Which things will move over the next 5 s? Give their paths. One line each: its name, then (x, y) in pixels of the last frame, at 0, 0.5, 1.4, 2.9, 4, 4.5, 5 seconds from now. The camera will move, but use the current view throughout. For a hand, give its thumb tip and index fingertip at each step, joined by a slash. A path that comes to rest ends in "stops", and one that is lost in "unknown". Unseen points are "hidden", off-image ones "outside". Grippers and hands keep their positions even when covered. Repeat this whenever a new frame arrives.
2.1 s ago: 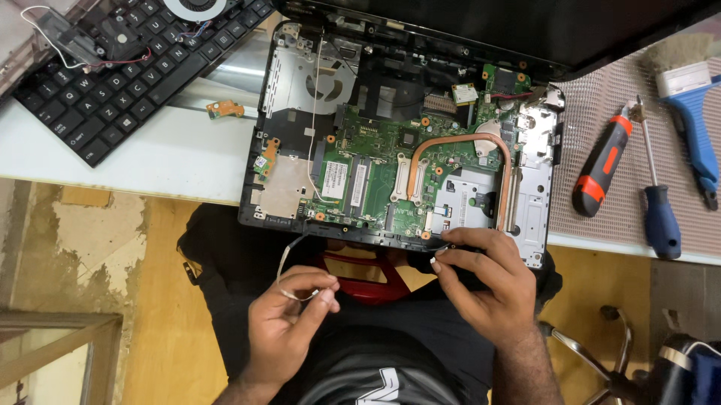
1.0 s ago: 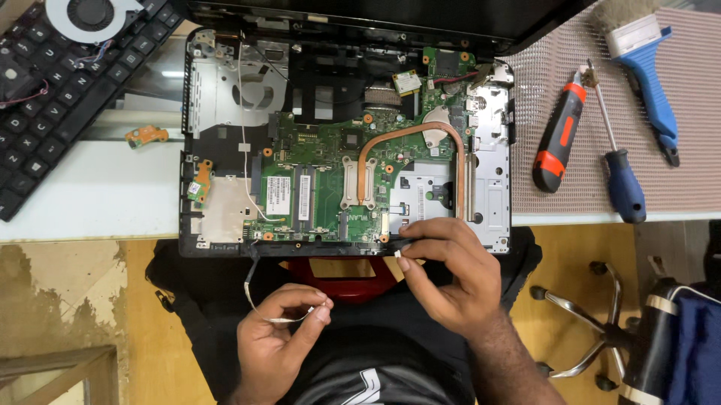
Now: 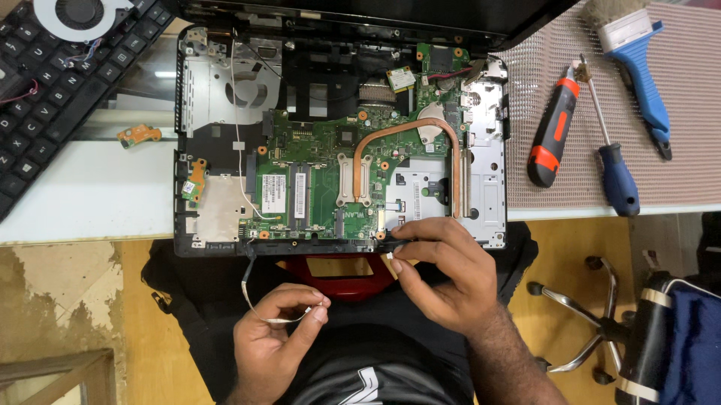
white cable with black sleeve: (266, 320) (265, 318) (272, 318) (293, 311) (298, 302) (265, 285) (250, 285)
thin black wire with white connector: (391, 255) (388, 256) (393, 262) (378, 275) stops
left hand: (322, 310)/(322, 303) (322, 307)/(320, 298) (330, 309)/(314, 302) (349, 328)/(345, 321) (357, 348)/(347, 343) (335, 314)/(335, 311) (328, 313)/(326, 321)
right hand: (394, 258)/(399, 260) (394, 258)/(398, 258) (391, 264)/(395, 264) (350, 327)/(344, 319) (356, 306)/(357, 302) (347, 308)/(346, 306) (337, 311)/(336, 308)

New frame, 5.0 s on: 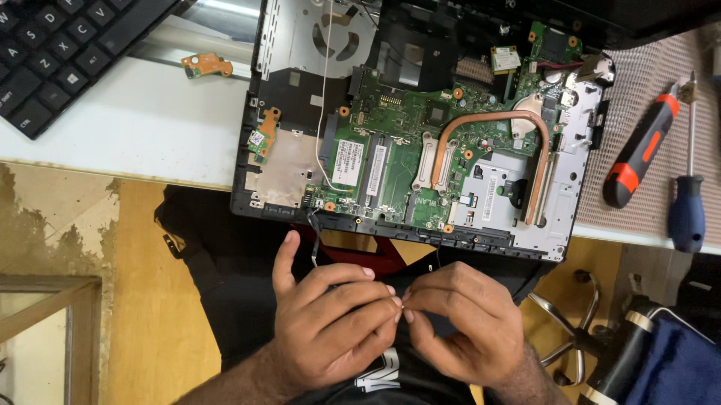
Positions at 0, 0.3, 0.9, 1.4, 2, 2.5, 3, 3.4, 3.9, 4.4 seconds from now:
white cable with black sleeve: (314, 261) (311, 259) (316, 228) hidden hidden hidden hidden hidden hidden hidden
left hand: (397, 307)/(391, 313) (393, 305)/(386, 312) (399, 281)/(396, 281) (434, 232)/(428, 239) (440, 216)/(438, 224) (437, 206)/(434, 208) (445, 216)/(439, 213) (443, 220)/(441, 212) (446, 205)/(439, 215) (412, 235)/(411, 229)
right hand: (409, 307)/(405, 303) (405, 305)/(404, 301) (460, 281)/(466, 274) (464, 259)/(469, 253) (458, 242)/(463, 231) (453, 244)/(460, 225) (451, 237)/(460, 224) (455, 233)/(461, 223) (454, 231)/(460, 222) (457, 240)/(463, 223)

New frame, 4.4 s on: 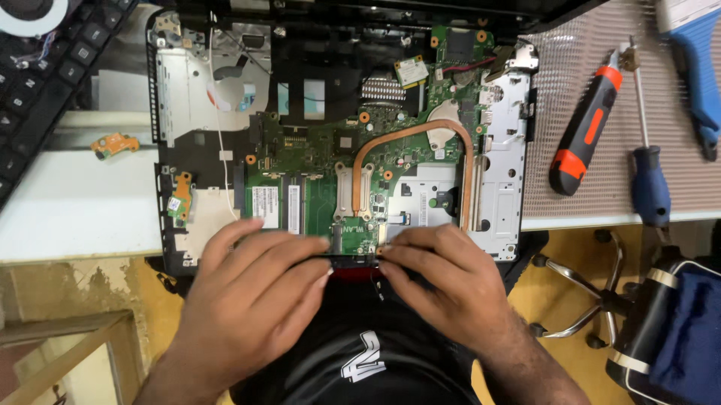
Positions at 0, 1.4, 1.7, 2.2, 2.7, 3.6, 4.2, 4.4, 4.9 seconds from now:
open disassembled laptop: (341, 139) (331, 139) (328, 142) (328, 143) (333, 147) (335, 145) (366, 149) (369, 145) (369, 144)
white cable with black sleeve: hidden (241, 295) (241, 295) (239, 289) (241, 291) (238, 291) (232, 311) (223, 294) (218, 293)
left hand: (325, 276)/(325, 269) (208, 260)/(214, 274) (208, 263)/(215, 273) (208, 266)/(215, 271) (208, 266)/(216, 274) (207, 265)/(212, 270) (205, 305)/(207, 308) (231, 338)/(225, 328) (231, 341)/(228, 338)
right hand: (381, 267)/(382, 251) (461, 238)/(481, 211) (483, 247)/(493, 211) (496, 256)/(499, 215) (502, 255)/(501, 215) (501, 248)/(500, 213) (495, 244)/(497, 212) (496, 242)/(497, 210) (492, 237)/(492, 207)

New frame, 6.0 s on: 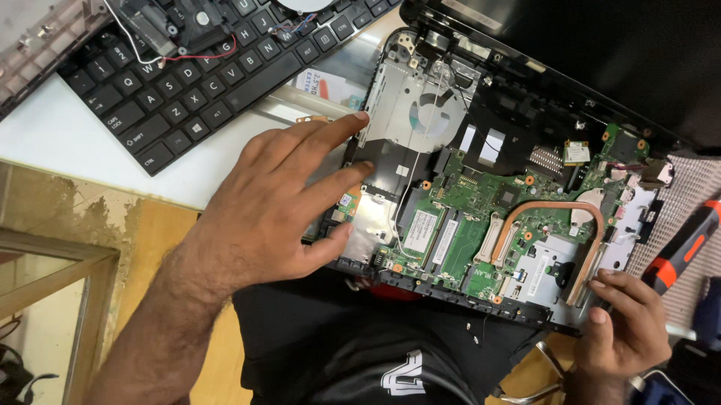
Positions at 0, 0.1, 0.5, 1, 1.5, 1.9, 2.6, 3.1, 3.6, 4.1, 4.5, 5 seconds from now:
left hand: (346, 226)/(360, 175) (348, 227)/(359, 176) (341, 224)/(357, 171) (337, 224)/(355, 173) (337, 223)/(353, 172) (345, 231)/(359, 169) (349, 220)/(356, 175) (350, 227)/(357, 160) (352, 225)/(322, 206) (342, 210)/(316, 211) (343, 207)/(326, 211) (344, 205)/(321, 218)
right hand: (598, 308)/(600, 285) (599, 309)/(599, 287) (599, 308)/(598, 288) (599, 308)/(599, 287) (597, 309)/(599, 287) (598, 309)/(598, 287) (598, 307)/(599, 288) (629, 326)/(636, 295) (392, 237)/(373, 208) (364, 194)/(341, 195) (378, 186)/(325, 173) (401, 184)/(333, 175)

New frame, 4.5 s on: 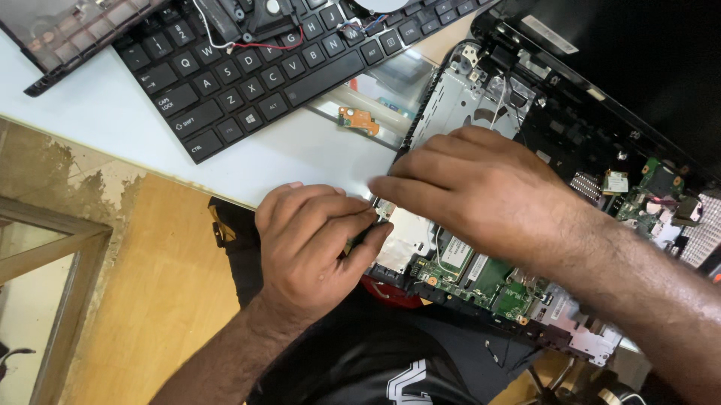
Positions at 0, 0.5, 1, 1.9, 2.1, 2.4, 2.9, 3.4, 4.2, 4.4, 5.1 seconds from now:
small orange circuit board: (359, 120) (359, 120) (359, 120) (359, 120) (359, 120) (359, 121) (379, 215) (402, 321) (412, 283) (435, 220) (386, 242)
left hand: (392, 217)/(374, 219) (392, 215)/(367, 225) (398, 220)/(372, 220) (380, 237)/(368, 210) (337, 166)/(345, 145) (335, 130)/(341, 99) (364, 231)/(354, 229) (393, 327)/(391, 341) (407, 296)/(398, 293) (374, 284)/(364, 276) (370, 269)/(363, 263)
right hand: (422, 197)/(375, 180) (441, 197)/(378, 181) (457, 238)/(454, 196) outside/(651, 375) (616, 403)/(636, 382) (607, 404)/(626, 391) (556, 394)/(574, 367) (434, 326)/(425, 306) (429, 296)/(423, 279) (460, 227)/(452, 209) (411, 242)/(397, 223)

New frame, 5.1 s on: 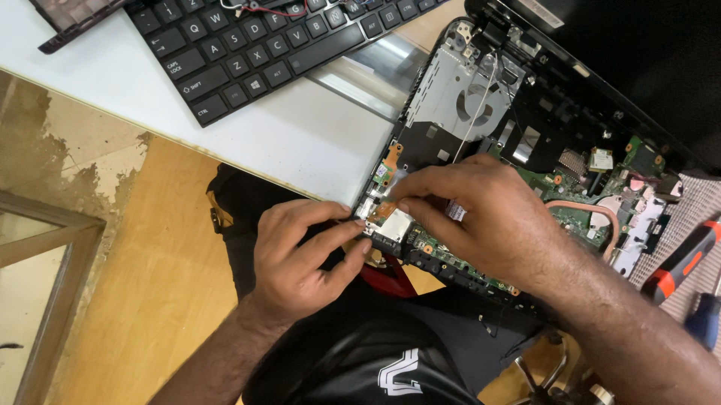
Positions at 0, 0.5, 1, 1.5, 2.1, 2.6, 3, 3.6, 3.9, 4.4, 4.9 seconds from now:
small orange circuit board: (383, 209) (398, 219) (393, 224) (378, 213) (377, 133) (365, 131) stops
left hand: (368, 233)/(360, 227) (389, 222)/(383, 225) (392, 227)/(382, 236) (373, 221)/(359, 220) (359, 221)/(350, 213) (353, 225)/(348, 211) (336, 190)/(334, 181) (329, 187)/(332, 168) (324, 183)/(325, 164) (317, 183)/(322, 164) (315, 185)/(321, 164)
right hand: (407, 208)/(394, 191) (425, 216)/(409, 200) (413, 236)/(400, 214) (400, 205)/(387, 189) (395, 128)/(384, 117) (425, 171)/(413, 143) (331, 397)/(328, 377) (714, 325)/(711, 314) (683, 315)/(653, 302) (664, 311)/(638, 302) (658, 309)/(631, 301)

